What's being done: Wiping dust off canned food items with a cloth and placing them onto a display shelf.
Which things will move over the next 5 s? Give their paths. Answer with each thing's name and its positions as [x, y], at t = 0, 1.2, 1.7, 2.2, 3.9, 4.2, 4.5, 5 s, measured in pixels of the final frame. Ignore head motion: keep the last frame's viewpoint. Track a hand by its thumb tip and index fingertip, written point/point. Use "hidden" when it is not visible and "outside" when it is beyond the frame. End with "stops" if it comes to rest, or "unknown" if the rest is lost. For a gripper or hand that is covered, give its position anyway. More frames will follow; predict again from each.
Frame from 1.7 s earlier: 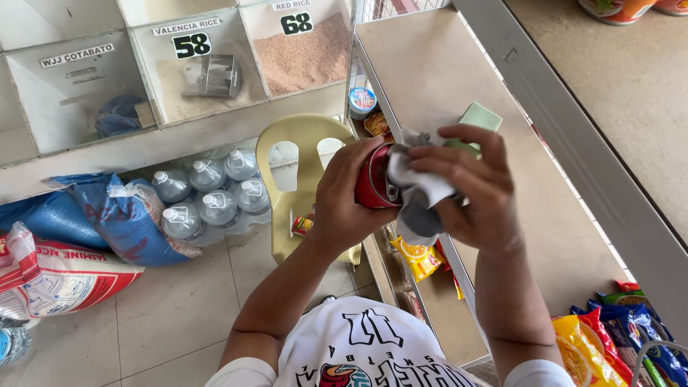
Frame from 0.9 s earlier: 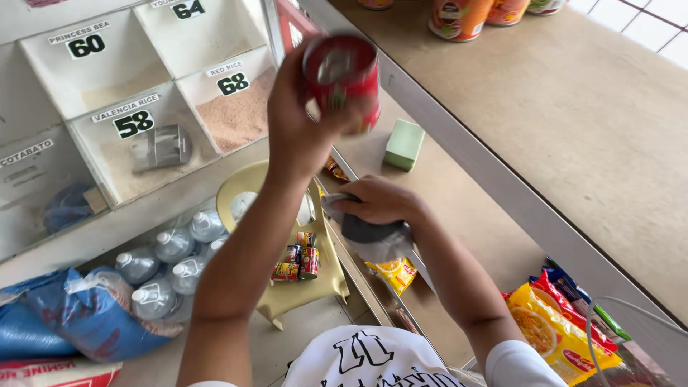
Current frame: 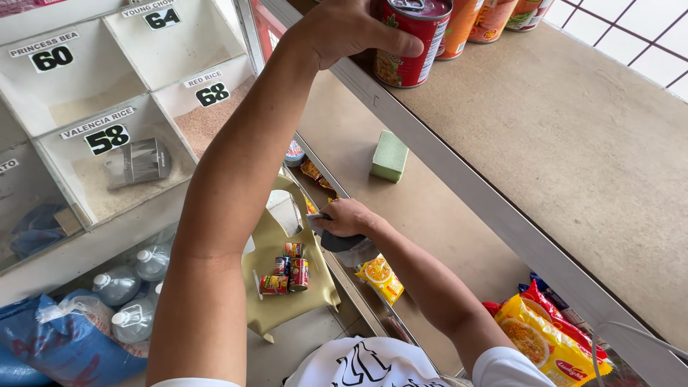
gray and white cloth: [344, 241] [345, 242] [348, 246] [362, 246] hidden [388, 215] [354, 217] [320, 191]
red cream corn can: [273, 284] [273, 284] [273, 284] hidden [268, 266] [265, 282] [249, 281] [175, 297]
right hand: [318, 222]/[327, 222] [316, 224]/[329, 226] [321, 230]/[332, 231] [336, 223]/[346, 219] unknown

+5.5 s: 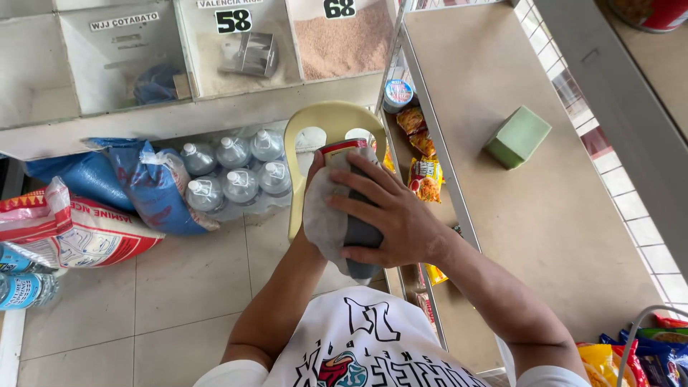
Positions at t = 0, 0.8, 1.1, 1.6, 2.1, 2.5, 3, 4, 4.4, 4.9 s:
gray and white cloth: [342, 218] [386, 214] [388, 221] [419, 162] [387, 229] [394, 254] [379, 217] [420, 265] [440, 190] [369, 217]
red cream corn can: [344, 161] [355, 202] [347, 185] [359, 186] [355, 190] [350, 180] [350, 207] [358, 182] [378, 209] [359, 176]
left hand: [314, 155]/[348, 151] [332, 166]/[359, 168] [320, 153]/[349, 157] [326, 154]/[357, 158] [325, 162]/[360, 158] [316, 151]/[353, 151] [335, 180]/[359, 172] [333, 162]/[364, 160] [357, 176]/[386, 182] [350, 167]/[384, 168]
right hand: [336, 248]/[325, 196] [379, 201]/[368, 156] [383, 209]/[368, 170] [433, 164]/[430, 137] [392, 239]/[373, 204] [402, 263]/[371, 232] [383, 229]/[374, 188] [425, 260]/[401, 234] [454, 178]/[441, 166] [357, 259]/[350, 200]

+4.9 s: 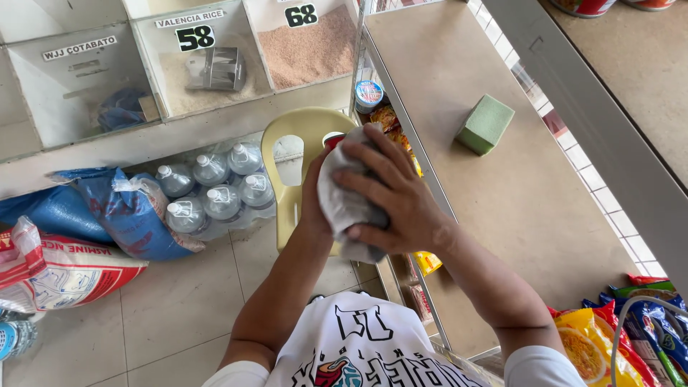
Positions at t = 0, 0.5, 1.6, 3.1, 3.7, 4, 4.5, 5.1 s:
gray and white cloth: [350, 199] [395, 237] [367, 211] [407, 180] [383, 202] [389, 206] [405, 199] [363, 210]
red cream corn can: [338, 161] [344, 164] [353, 172] [350, 185] [351, 189] [353, 209] [347, 190] [353, 176]
left hand: [326, 152]/[362, 150] [323, 145]/[345, 143] [328, 167]/[345, 158] [316, 155]/[352, 152] [321, 159]/[353, 157] [322, 170]/[352, 169] [318, 155]/[356, 152] [327, 160]/[352, 164]
right hand: [343, 242]/[329, 184] [419, 252]/[381, 235] [376, 251]/[348, 222] [395, 179]/[409, 142] [378, 229]/[369, 195] [379, 217]/[375, 196] [390, 190]/[395, 160] [361, 233]/[353, 207]

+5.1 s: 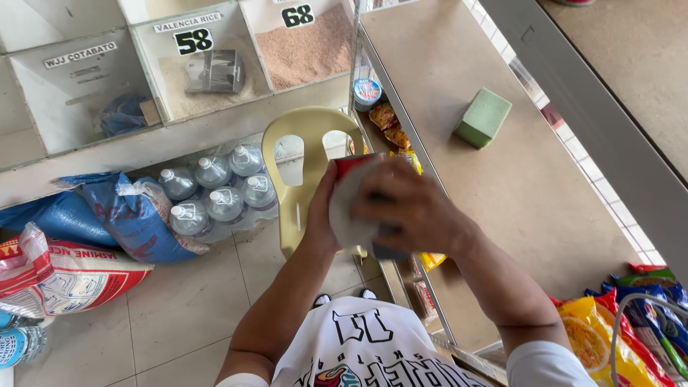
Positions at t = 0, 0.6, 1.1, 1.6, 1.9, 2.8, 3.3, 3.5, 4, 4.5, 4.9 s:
gray and white cloth: [363, 212] [439, 208] [388, 179] [427, 183] [382, 182] [422, 177] [401, 183] [387, 171] [429, 170] [443, 170] [399, 186]
red cream corn can: [353, 177] [362, 177] [363, 183] [374, 177] [375, 176] [377, 173] [371, 181] [363, 183] [379, 172] [377, 173] [370, 180]
left hand: [327, 162]/[352, 164] [387, 216]/[350, 142] [394, 211]/[365, 146] [398, 209]/[364, 143] [400, 207]/[370, 149] [400, 191]/[364, 139] [400, 189]/[372, 138] [398, 184]/[368, 135] [402, 198]/[368, 133] [401, 205]/[369, 135] [401, 208]/[375, 141]
right hand: [362, 235]/[353, 208] [427, 183]/[419, 161] [386, 196]/[373, 174] [432, 165]/[421, 157] [392, 216]/[371, 183] [427, 176]/[398, 150] [407, 180]/[380, 157] [395, 197]/[367, 167] [444, 169]/[411, 146] [466, 157]/[427, 139] [413, 197]/[382, 170]

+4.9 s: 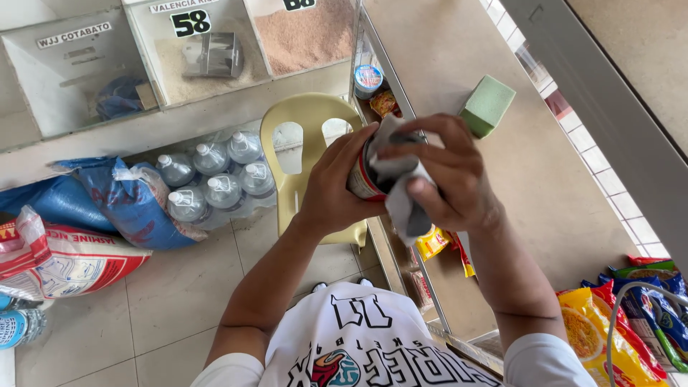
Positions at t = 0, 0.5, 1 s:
gray and white cloth: [400, 177] [445, 161] [427, 202]
left hand: [402, 200]/[376, 131] [403, 201]/[376, 129] [392, 220]/[381, 141]
right hand: [415, 188]/[382, 161] [473, 144]/[433, 151] [445, 190]/[412, 197]

